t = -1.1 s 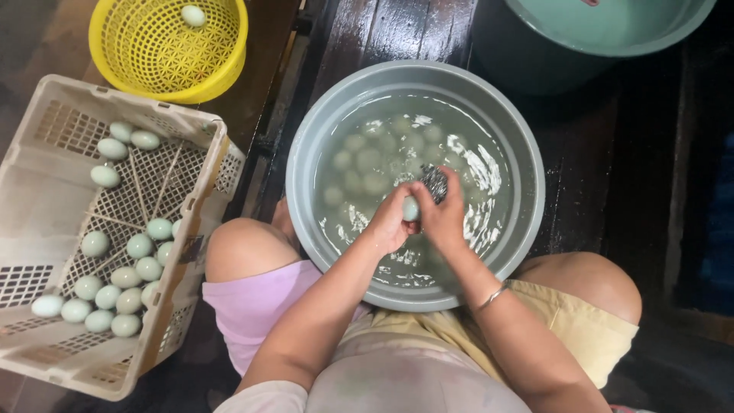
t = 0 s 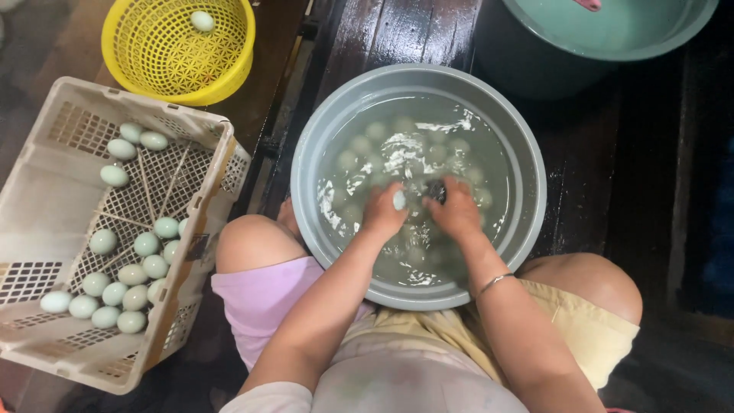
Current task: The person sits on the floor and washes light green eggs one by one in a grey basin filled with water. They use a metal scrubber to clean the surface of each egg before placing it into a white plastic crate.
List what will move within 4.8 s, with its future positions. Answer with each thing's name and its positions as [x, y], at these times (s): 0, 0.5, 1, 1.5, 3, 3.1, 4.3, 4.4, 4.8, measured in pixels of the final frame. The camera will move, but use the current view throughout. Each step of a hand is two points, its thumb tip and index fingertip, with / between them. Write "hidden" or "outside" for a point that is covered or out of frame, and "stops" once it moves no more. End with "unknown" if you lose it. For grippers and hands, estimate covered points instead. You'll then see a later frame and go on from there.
metal scrubber: [435, 190] [434, 193] [429, 200] [424, 204] [424, 202] [426, 205] [425, 194] [431, 193] [434, 185]
light green egg: [398, 200] [393, 187] [206, 130] hidden hidden hidden hidden hidden hidden
left hand: [406, 211]/[401, 189] [402, 197]/[399, 178] [233, 137]/[204, 106] [142, 305]/[114, 293] [184, 191]/[165, 173] [262, 179]/[254, 159] [411, 177]/[420, 184] [416, 181]/[426, 188] [418, 183]/[431, 188]
right hand: [425, 203]/[440, 182] [421, 203]/[438, 182] [418, 213]/[434, 192] [412, 216]/[430, 197] [417, 217]/[428, 197] [418, 217]/[430, 197] [410, 192]/[426, 180] [415, 188]/[437, 176] [418, 181]/[441, 165]

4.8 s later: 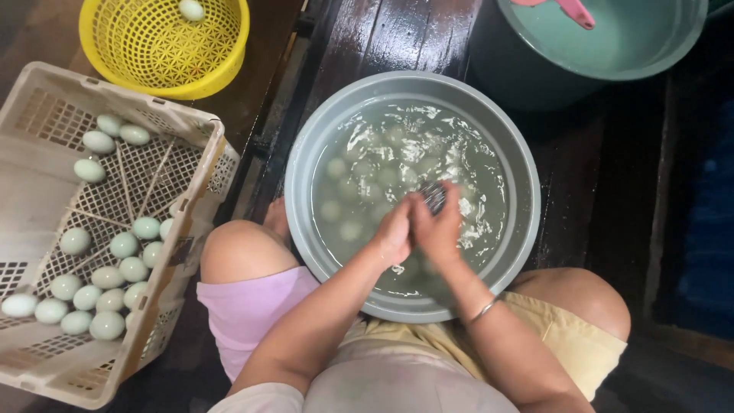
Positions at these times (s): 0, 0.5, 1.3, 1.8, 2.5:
metal scrubber: [432, 197] [450, 185] [445, 195] [424, 205] [435, 193]
light green egg: hidden [423, 217] [414, 217] [409, 211] [402, 203]
left hand: [415, 194]/[427, 200] [412, 190]/[430, 202] [405, 192]/[424, 199] [400, 185]/[420, 191] [394, 178]/[409, 190]
right hand: [416, 193]/[440, 177] [437, 183]/[453, 177] [431, 192]/[458, 180] [406, 205]/[436, 184] [423, 195]/[436, 187]

